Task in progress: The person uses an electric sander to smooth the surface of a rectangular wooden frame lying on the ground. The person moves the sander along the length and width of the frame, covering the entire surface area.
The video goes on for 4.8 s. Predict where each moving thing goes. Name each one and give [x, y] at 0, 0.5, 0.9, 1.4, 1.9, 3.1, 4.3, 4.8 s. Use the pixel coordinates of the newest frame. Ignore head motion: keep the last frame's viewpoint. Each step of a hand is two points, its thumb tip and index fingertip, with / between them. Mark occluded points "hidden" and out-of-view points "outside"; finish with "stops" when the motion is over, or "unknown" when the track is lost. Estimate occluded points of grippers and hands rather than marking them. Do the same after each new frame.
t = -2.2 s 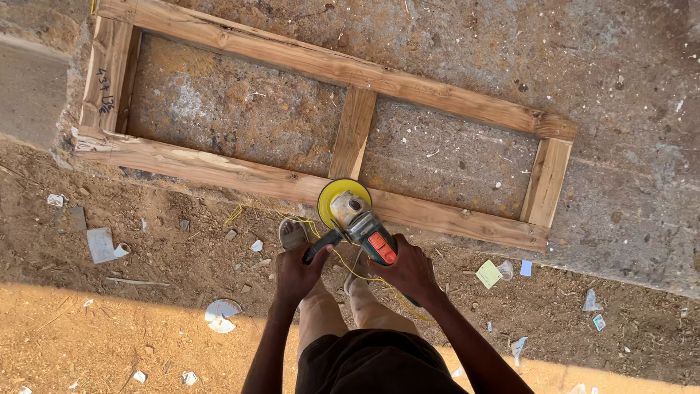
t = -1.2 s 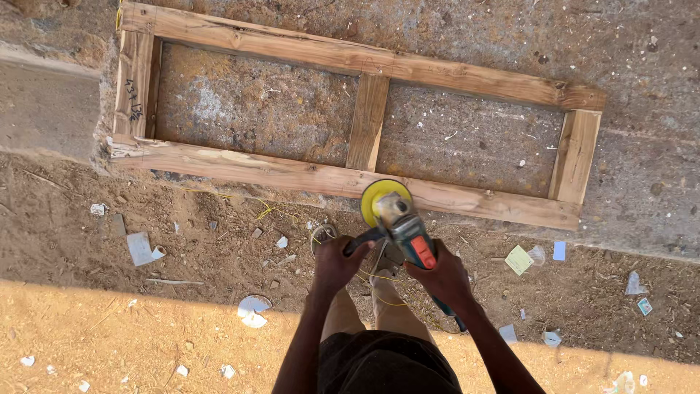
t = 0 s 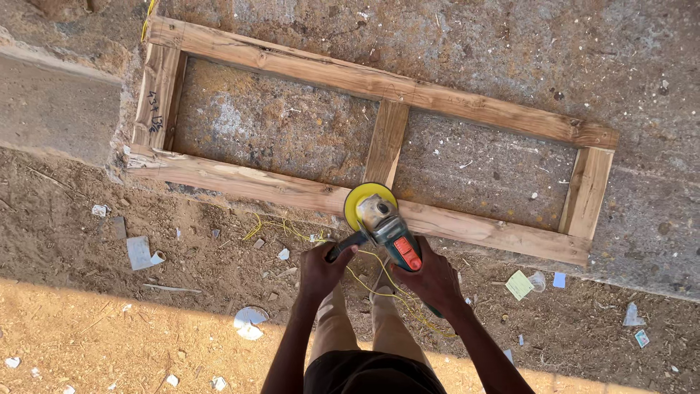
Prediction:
electric sander with yellow disc: [387, 230] [371, 229] [444, 244] [511, 266] [379, 252] [512, 279] [520, 270] [537, 298]
left hand: [354, 248]/[344, 255] [340, 251]/[328, 262] [409, 256]/[391, 264] [479, 266]/[456, 268] [344, 270]/[333, 273] [482, 268]/[462, 266] [496, 263]/[475, 259] [518, 284]/[497, 276]
right hand: [391, 270]/[409, 245] [380, 269]/[395, 243] [443, 283]/[462, 264] [500, 300]/[515, 291] [385, 293]/[401, 261] [497, 307]/[516, 298] [507, 300]/[521, 292] [516, 322]/[523, 322]

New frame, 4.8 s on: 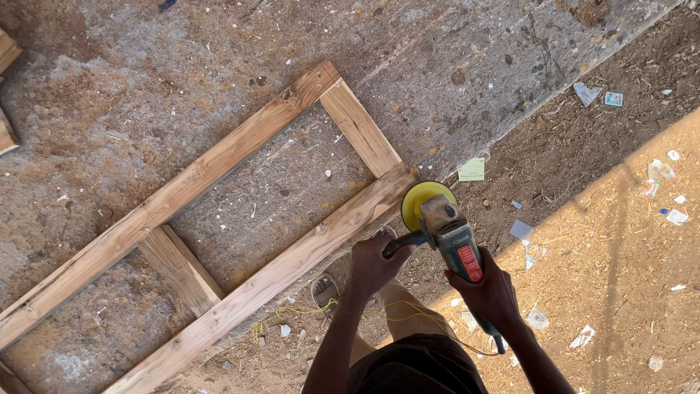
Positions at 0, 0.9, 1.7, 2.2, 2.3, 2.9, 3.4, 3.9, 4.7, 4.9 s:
electric sander with yellow disc: [451, 235] [393, 226] [411, 214] [405, 216] [406, 199] [410, 195] [329, 229] [286, 283] [395, 212] [419, 198]
left hand: [413, 248]/[398, 251] [364, 250]/[356, 258] [383, 241]/[375, 249] [378, 245]/[370, 252] [377, 229]/[369, 236] [378, 221]/[366, 231] [301, 260]/[295, 270] [278, 323]/[283, 331] [370, 243]/[365, 254] [388, 227]/[377, 242]
right hand: [447, 275]/[465, 260] [406, 267]/[417, 236] [425, 253]/[438, 224] [420, 253]/[430, 225] [420, 238]/[431, 210] [420, 233]/[433, 208] [342, 264]/[351, 235] [315, 310]/[310, 270] [411, 249]/[422, 221] [432, 237]/[444, 209]

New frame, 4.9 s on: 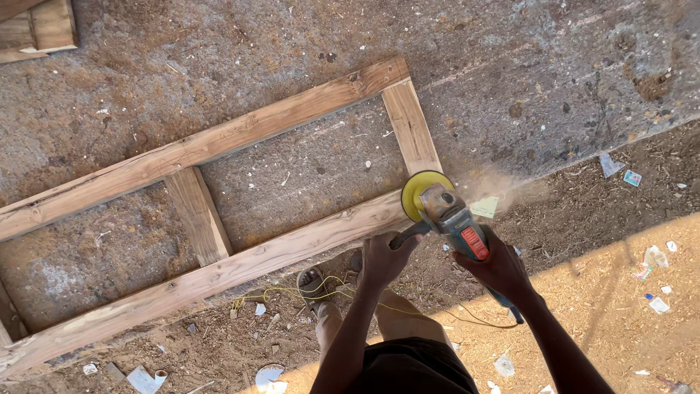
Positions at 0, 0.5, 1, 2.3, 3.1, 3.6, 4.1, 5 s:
electric sander with yellow disc: [453, 219] [384, 249] [452, 220] [300, 272] [208, 328] [291, 291] [237, 309] [218, 314]
left hand: [419, 238]/[402, 251] [351, 272]/[343, 282] [417, 232]/[399, 240] [265, 304]/[259, 316] [192, 370]/[199, 384] [260, 337]/[265, 343] [227, 352]/[235, 361] [204, 359]/[216, 360]
right hand: [456, 258]/[471, 235] [391, 284]/[404, 260] [451, 256]/[466, 237] [317, 307]/[330, 283] [232, 362]/[246, 323] [323, 322]/[336, 294] [265, 338]/[274, 299] [248, 343]/[259, 305]

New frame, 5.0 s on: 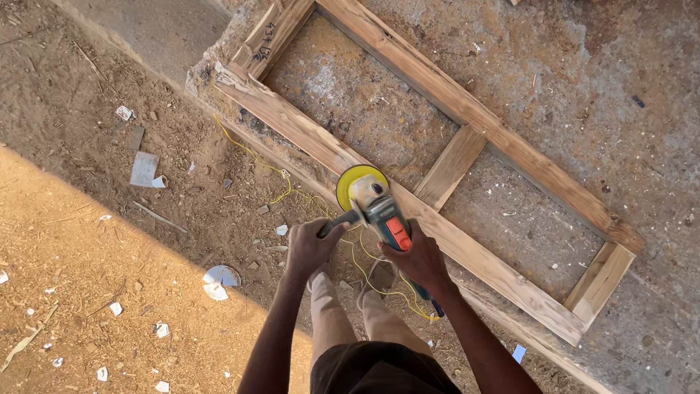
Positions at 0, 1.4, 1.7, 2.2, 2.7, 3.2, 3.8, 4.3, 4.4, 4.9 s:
electric sander with yellow disc: [381, 209] [468, 296] [509, 324] [541, 327] [567, 285] [604, 255] [613, 240] [574, 207] [563, 197] [603, 209]
left hand: [346, 225]/[334, 231] [437, 290]/[417, 289] [490, 311]/[474, 306] [527, 309]/[509, 301] [548, 267]/[532, 261] [585, 238]/[561, 232] [595, 227]/[574, 220] [550, 192]/[529, 188] [538, 182]/[514, 180] [577, 188]/[551, 181]
right hand: [380, 248]/[403, 233] [459, 326]/[476, 319] [492, 347]/[503, 346] [516, 341]/[525, 347] [543, 301]/[551, 306] [580, 272]/[587, 275] [588, 260]/[595, 263] [562, 229]/[569, 230] [555, 223]/[558, 223] [598, 233]/[611, 225]

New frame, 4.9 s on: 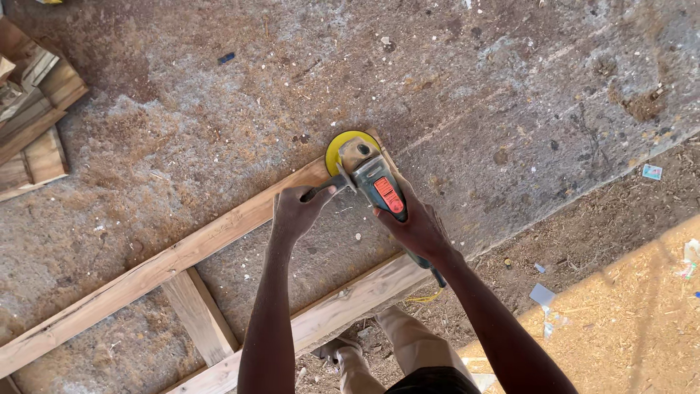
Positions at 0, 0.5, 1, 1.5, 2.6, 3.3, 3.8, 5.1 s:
electric sander with yellow disc: [370, 173] [363, 161] [360, 175] [369, 174] [349, 184] [409, 176] [349, 172] [323, 195]
left hand: [333, 191]/[319, 206] [325, 179]/[311, 194] [320, 191]/[304, 204] [328, 188]/[310, 202] [313, 204]/[299, 221] [371, 188]/[360, 192] [314, 190]/[300, 205] [292, 219]/[282, 232]
right hand: [377, 212]/[391, 174] [371, 200]/[386, 166] [366, 212]/[378, 181] [371, 213]/[389, 176] [358, 223]/[371, 182] [412, 215]/[428, 183] [357, 210]/[368, 180] [334, 232]/[355, 229]

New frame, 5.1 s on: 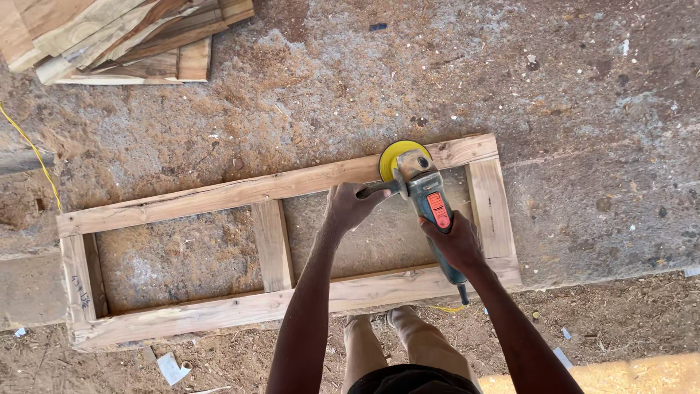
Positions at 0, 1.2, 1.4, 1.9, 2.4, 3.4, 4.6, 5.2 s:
electric sander with yellow disc: [423, 185] [277, 218] [270, 220] [378, 204] [345, 201] [420, 198] [295, 225] [396, 221]
left hand: [388, 194]/[369, 202] [248, 240]/[242, 254] [245, 249]/[245, 263] [349, 223]/[344, 236] [318, 225]/[320, 231] [391, 217]/[380, 232] [273, 254]/[275, 261] [363, 241]/[361, 249]
right hand: [419, 223]/[435, 229] [275, 256]/[296, 242] [275, 258]/[301, 242] [381, 242]/[404, 230] [351, 240]/[371, 221] [423, 239]/[438, 224] [296, 263]/[315, 224] [391, 261]/[418, 227]

